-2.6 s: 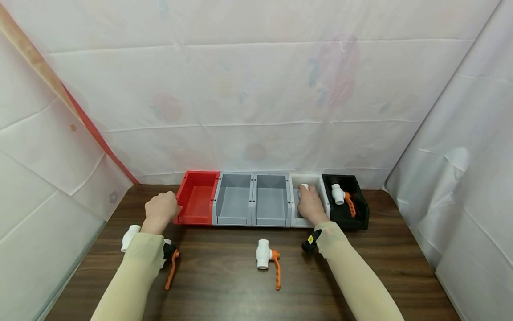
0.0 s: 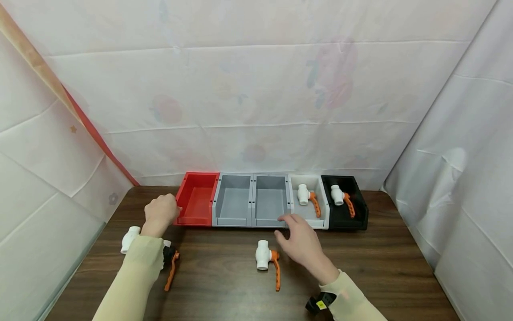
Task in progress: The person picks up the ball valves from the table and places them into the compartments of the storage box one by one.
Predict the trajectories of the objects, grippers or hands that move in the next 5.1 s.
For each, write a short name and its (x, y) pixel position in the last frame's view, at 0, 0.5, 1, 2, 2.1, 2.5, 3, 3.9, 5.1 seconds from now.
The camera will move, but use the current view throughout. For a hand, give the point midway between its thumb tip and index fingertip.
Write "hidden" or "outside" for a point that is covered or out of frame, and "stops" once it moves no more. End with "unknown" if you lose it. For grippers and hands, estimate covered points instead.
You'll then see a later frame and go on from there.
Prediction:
white ball valve with orange handle: (266, 256) (266, 256) (264, 256) (265, 255) (264, 255) (262, 256) (265, 249) (272, 221) (268, 194)
right hand: (270, 227) (253, 251) (253, 261) (256, 261) (256, 260) (252, 259) (254, 250) (260, 224) (256, 197)

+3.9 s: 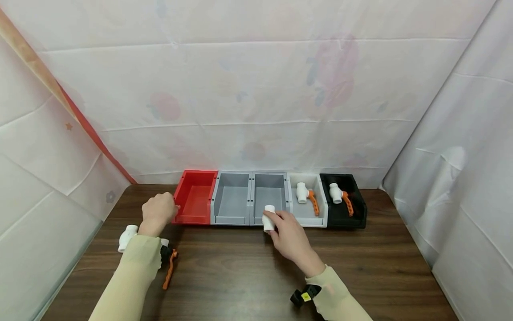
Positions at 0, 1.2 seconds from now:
white ball valve with orange handle: (271, 219) (266, 192)
right hand: (259, 222) (255, 195)

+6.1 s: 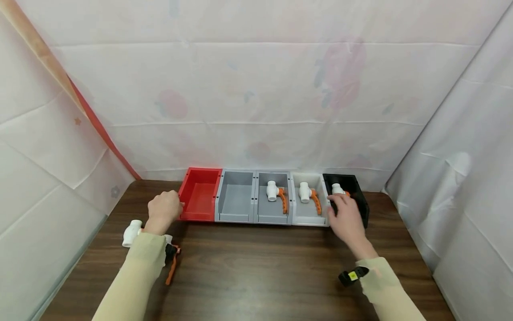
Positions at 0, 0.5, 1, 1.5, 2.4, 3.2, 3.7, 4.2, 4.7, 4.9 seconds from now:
left hand: (171, 207) (171, 207) (172, 208) (172, 207) (171, 205) (173, 232) (165, 251) (168, 257) (172, 255) (173, 253)
right hand: (323, 203) (361, 206) stops

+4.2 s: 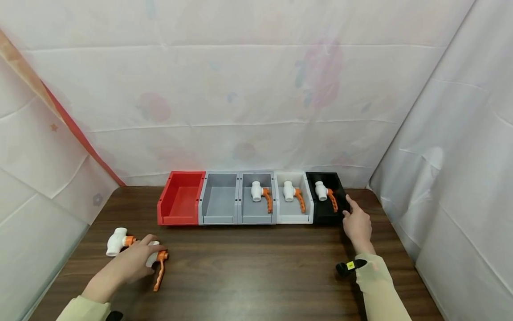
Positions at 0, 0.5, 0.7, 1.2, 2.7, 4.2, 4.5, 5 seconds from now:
white ball valve with orange handle: (154, 256) (155, 257) (156, 257) (158, 256) (173, 225) (211, 187) (216, 187) (223, 187)
left hand: (151, 264) (154, 262) (155, 259) (158, 259) (173, 227) (208, 189) (212, 189) (220, 190)

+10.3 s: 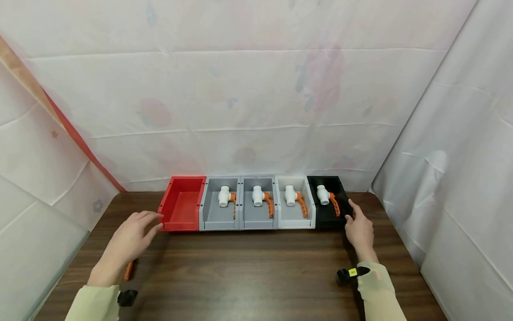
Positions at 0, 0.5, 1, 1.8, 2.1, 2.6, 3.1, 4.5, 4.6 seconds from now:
white ball valve with orange handle: (120, 248) (120, 248) (121, 250) (122, 252) (122, 253) (123, 251) (130, 236) (175, 198) (176, 197)
left hand: (154, 224) (126, 236) (120, 248) (115, 256) (116, 255) (118, 254) (126, 240) (170, 202) (171, 201)

